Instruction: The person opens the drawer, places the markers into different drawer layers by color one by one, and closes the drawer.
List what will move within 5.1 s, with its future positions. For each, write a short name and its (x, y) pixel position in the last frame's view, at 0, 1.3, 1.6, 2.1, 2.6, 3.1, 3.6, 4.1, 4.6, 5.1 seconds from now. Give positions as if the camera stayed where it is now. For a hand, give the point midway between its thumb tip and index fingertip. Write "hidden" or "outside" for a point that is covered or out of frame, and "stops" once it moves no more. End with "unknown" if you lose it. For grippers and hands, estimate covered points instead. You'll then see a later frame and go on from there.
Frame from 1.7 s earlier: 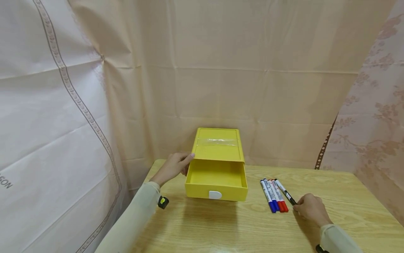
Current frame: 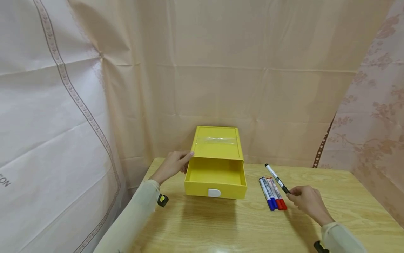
black-capped white marker: (277, 179) (271, 172) (270, 171) (268, 170) (266, 168) (264, 167) (261, 166) (257, 166) (255, 166) (250, 166)
right hand: (288, 196) (282, 191) (281, 190) (280, 188) (278, 186) (275, 185) (273, 184) (270, 185) (268, 185) (264, 183)

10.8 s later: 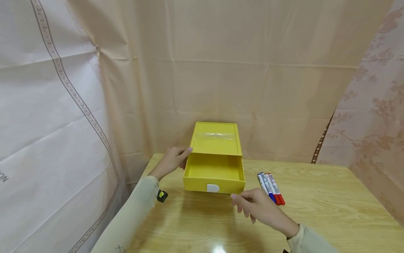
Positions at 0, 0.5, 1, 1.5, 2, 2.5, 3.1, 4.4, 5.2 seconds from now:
yellow drawer with white tab handle: (214, 176) (214, 176) (214, 176) (214, 176) (214, 176) (214, 176) (214, 175) (215, 169) (215, 166)
right hand: (233, 202) (227, 200) (219, 196) (216, 196) (214, 193) (214, 191) (213, 190) (215, 178) (215, 172)

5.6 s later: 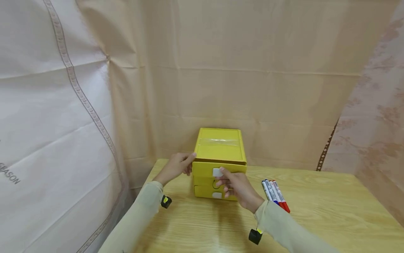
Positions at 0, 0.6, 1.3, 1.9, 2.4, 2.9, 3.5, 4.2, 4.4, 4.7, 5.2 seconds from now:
right hand: (219, 174) (219, 171) (219, 170) (219, 170) (220, 177) (224, 188) (219, 190) (218, 188) (217, 188) (217, 190) (216, 195)

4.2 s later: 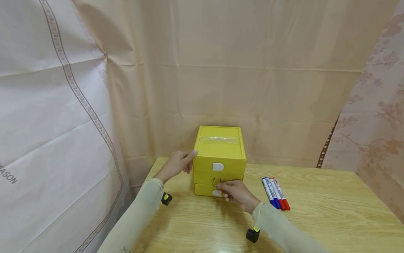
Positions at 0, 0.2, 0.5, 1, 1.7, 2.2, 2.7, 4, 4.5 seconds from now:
yellow drawer with wire loop handle: (218, 179) (218, 178) (218, 179) (217, 182) (217, 185) (217, 188) (216, 191) stops
right hand: (218, 186) (217, 186) (217, 188) (216, 193) (216, 200) (215, 204) (215, 209) (226, 222) (244, 216)

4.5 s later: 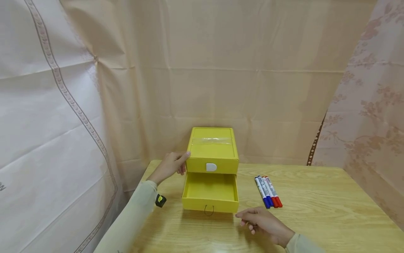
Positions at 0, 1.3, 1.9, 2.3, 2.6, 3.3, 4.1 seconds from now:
red-capped white marker: (274, 191) (274, 191) (274, 191) (273, 190) (273, 189) (274, 184) (271, 180)
right hand: (238, 215) (278, 197) (280, 203) (281, 204) (281, 204) (281, 199) (278, 194)

